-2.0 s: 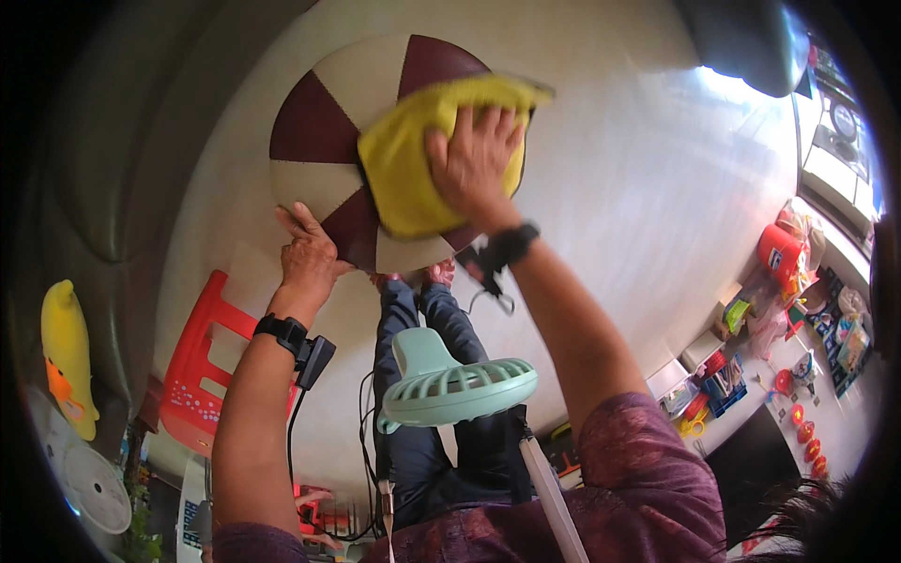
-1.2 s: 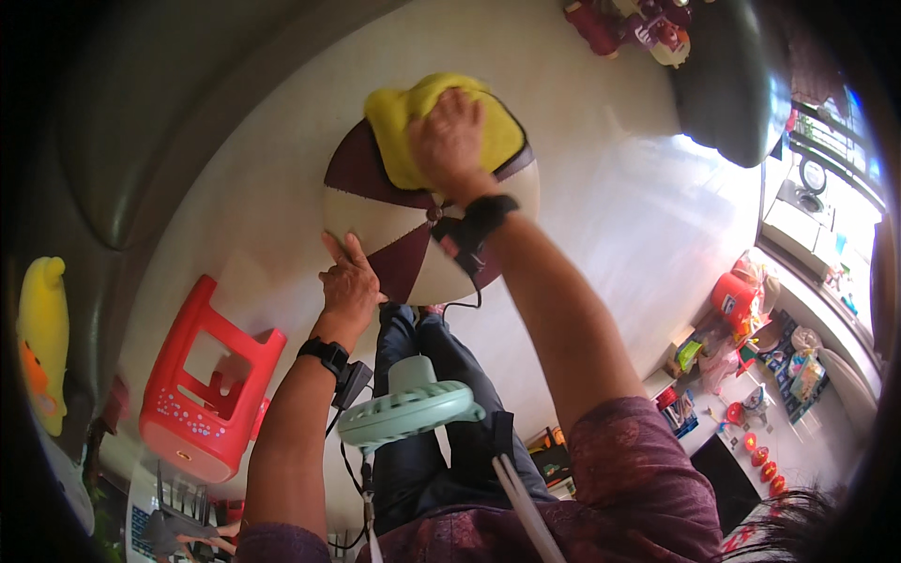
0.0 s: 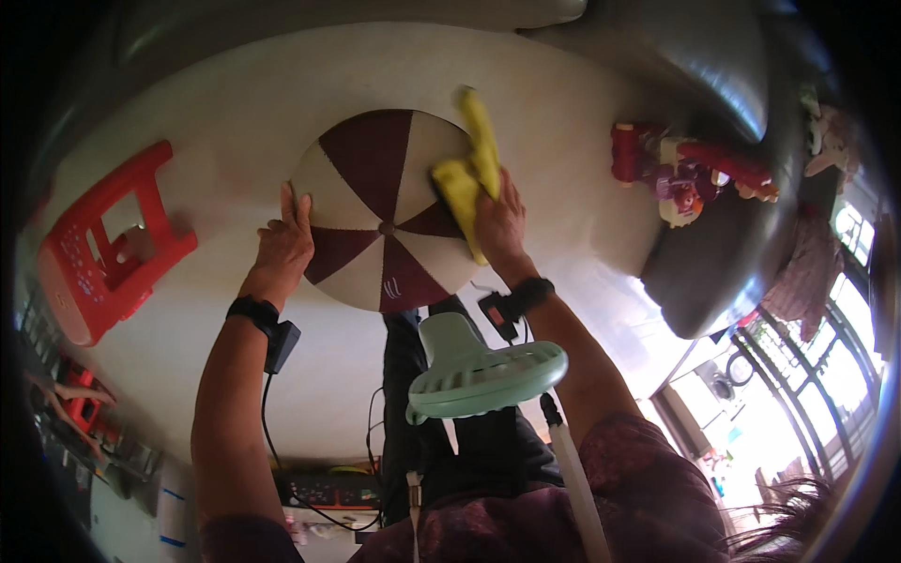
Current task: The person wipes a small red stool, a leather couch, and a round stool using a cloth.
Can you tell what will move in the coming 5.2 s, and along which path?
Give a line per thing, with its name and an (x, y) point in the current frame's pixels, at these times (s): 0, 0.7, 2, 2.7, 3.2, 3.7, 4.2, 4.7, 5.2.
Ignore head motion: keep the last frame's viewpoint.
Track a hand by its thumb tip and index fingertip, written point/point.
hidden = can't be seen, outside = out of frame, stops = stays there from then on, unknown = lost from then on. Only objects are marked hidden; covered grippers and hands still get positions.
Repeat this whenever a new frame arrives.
yellow cleaning cloth: (469, 176) (326, 212) (432, 128) (464, 196) (674, 114) (674, 117) (619, 77) (688, 113) (713, 129)
left hand: (279, 241)/(298, 190) (396, 330)/(398, 315) (389, 335)/(390, 292) (331, 220)/(323, 169) outside (657, 0)/outside outside outside unknown
right hand: (491, 206)/(493, 188) (328, 284)/(325, 272) (451, 181)/(463, 153) (488, 185)/(473, 182) (677, 125)/(668, 113) (687, 119)/(675, 108) (630, 74)/(614, 65) (677, 96)/(672, 96) (707, 119)/(700, 113)

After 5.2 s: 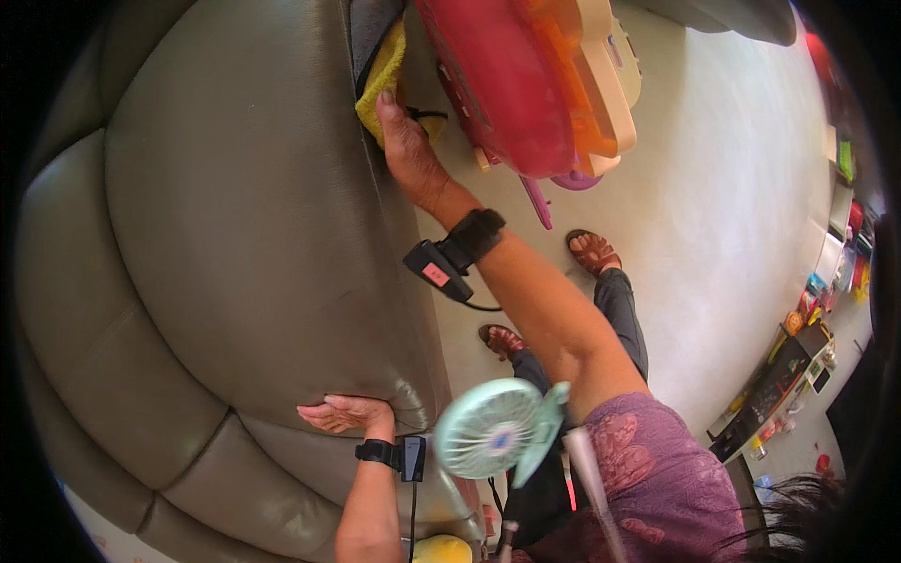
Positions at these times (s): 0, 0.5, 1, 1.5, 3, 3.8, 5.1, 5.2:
yellow cleaning cloth: (380, 77) (410, 167) (425, 220) (418, 161) (488, 348) (409, 261) (461, 433) (449, 420)
right hand: (380, 138)/(373, 123) (411, 133)/(399, 141) (420, 242)/(419, 252) (398, 174)/(377, 172) (513, 348)/(507, 345) (406, 265)/(407, 255) (462, 422)/(456, 421) (452, 411)/(446, 409)

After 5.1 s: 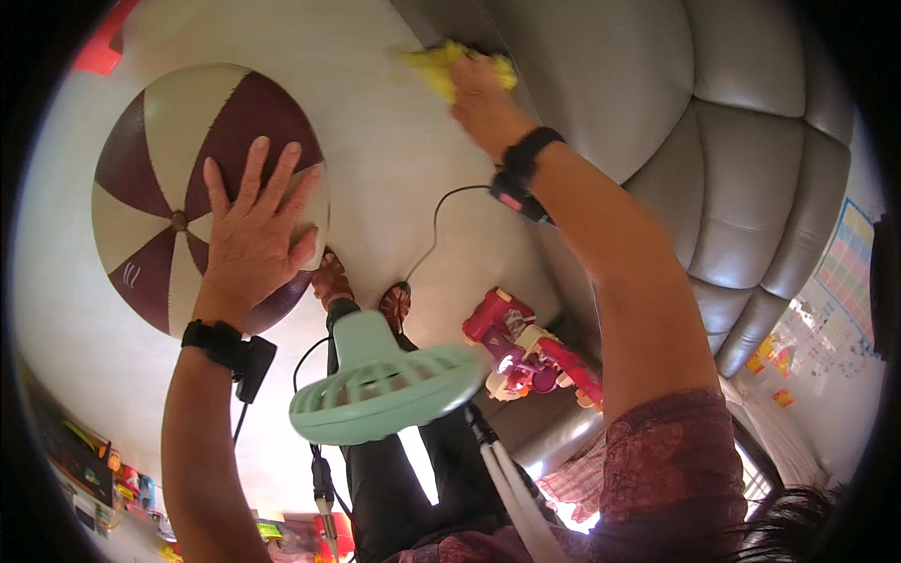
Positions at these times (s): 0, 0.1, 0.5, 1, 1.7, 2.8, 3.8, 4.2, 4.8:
yellow cleaning cloth: (453, 68) (479, 93) (466, 78) (459, 58) outside (587, 231) (435, 42) outside hidden
left hand: (308, 228)/(317, 171) (309, 229)/(317, 172) (319, 238)/(322, 181) (321, 239)/(324, 187) (315, 242)/(321, 186) (315, 227)/(320, 179) (317, 259)/(317, 226) (328, 255)/(333, 207) (352, 245)/(352, 214)
right hand: (491, 133)/(488, 118) (515, 160)/(511, 145) (469, 75)/(465, 62) (506, 118)/(503, 108) outside (598, 241)/(591, 233) (449, 79)/(440, 69) outside unknown

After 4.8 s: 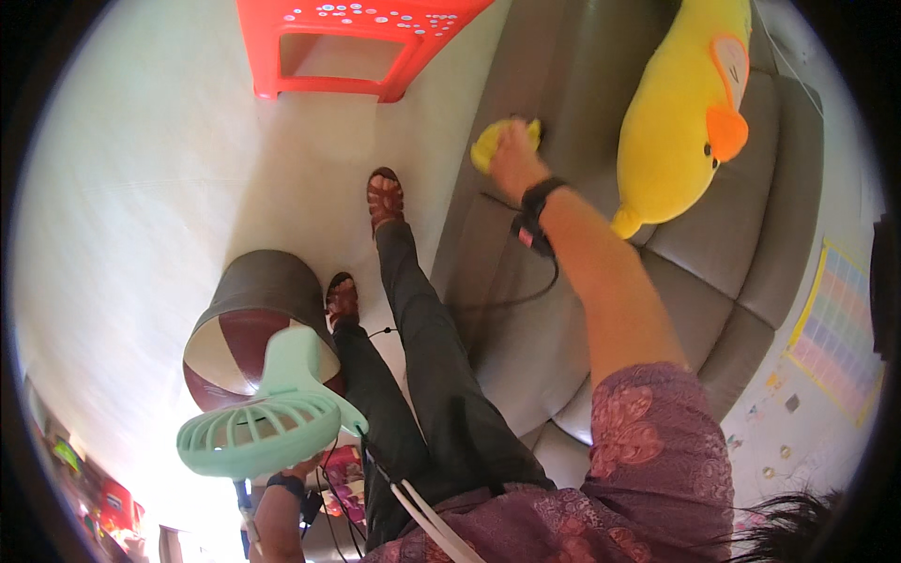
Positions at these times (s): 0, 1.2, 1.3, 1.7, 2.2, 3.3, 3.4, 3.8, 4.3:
yellow cleaning cloth: (500, 142) (492, 75) (479, 88) (438, 114) (445, 125) (555, 23) (525, 68) (490, 129) (474, 212)
left hand: (320, 437)/(326, 420) (199, 162)/(197, 139) (282, 166)/(279, 151) (429, 156)/(416, 135) (424, 158)/(413, 129) (375, 243)/(379, 203) (340, 288)/(337, 251) (319, 353)/(314, 332) (291, 363)/(290, 349)
right hand: (504, 166)/(505, 153) (492, 35)/(476, 53) (495, 52)/(466, 66) (474, 108)/(441, 112) (484, 123)/(450, 120) (533, 50)/(531, 43) (513, 111)/(511, 103) (487, 150)/(490, 150) (460, 237)/(459, 226)

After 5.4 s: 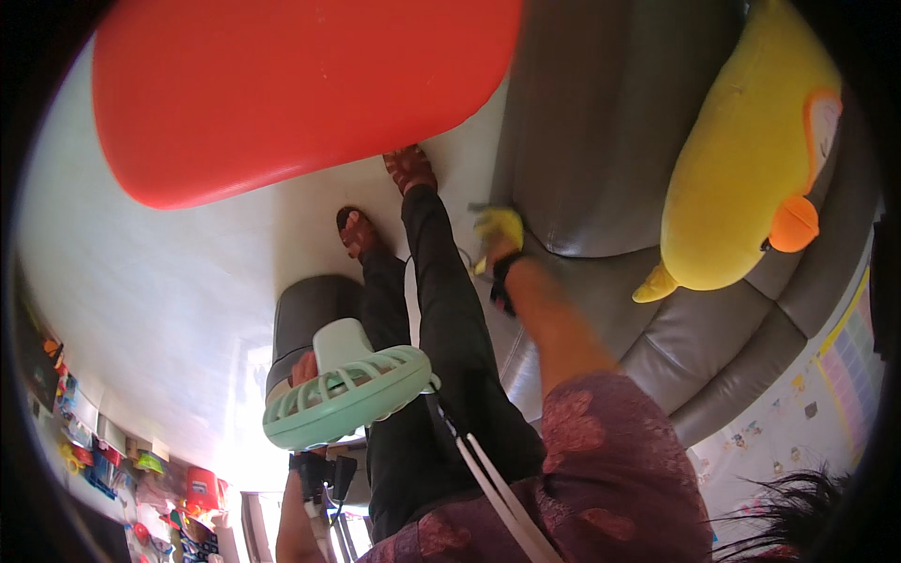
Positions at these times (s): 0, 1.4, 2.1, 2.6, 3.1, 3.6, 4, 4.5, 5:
yellow cleaning cloth: (498, 229) (563, 33) outside outside (578, 14) hidden outside outside (549, 39)
tall red plastic stool: (303, 84) (297, 2) (218, 75) (221, 53) (225, 104) hidden hidden hidden hidden
right hand: (501, 210)/(492, 208) (561, 107)/(559, 98) (563, 32)/(555, 30) outside (604, 36)/(606, 40) unknown

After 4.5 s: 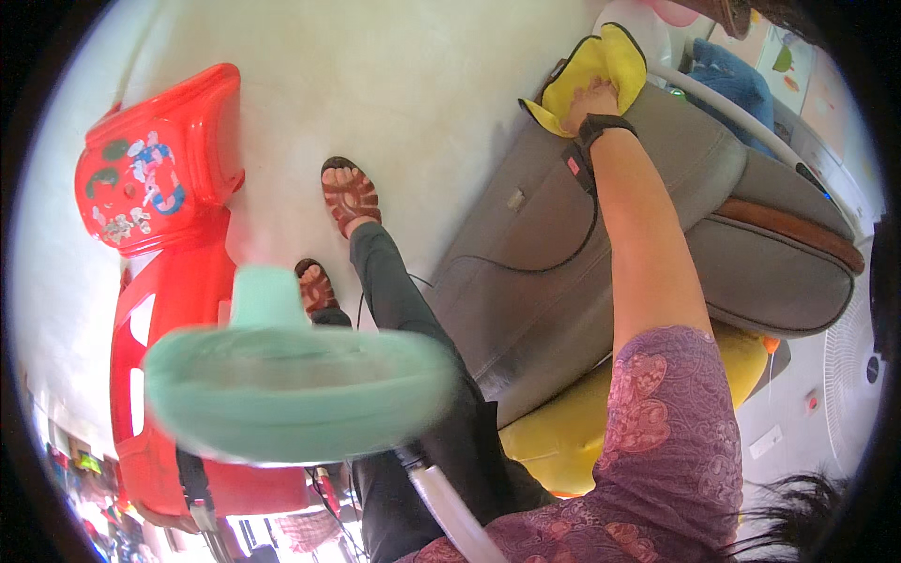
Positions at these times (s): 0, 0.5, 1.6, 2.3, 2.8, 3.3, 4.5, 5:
yellow cleaning cloth: (591, 77) (446, 274) (495, 225) (558, 256) (706, 244) hidden hidden hidden
tall red plastic stool: hidden hidden hidden (158, 378) (149, 454) hidden hidden hidden
right hand: (560, 121)/(570, 93) (443, 254)/(444, 249) (506, 245)/(505, 223) (531, 286)/(529, 274) (682, 283)/(666, 263) unknown

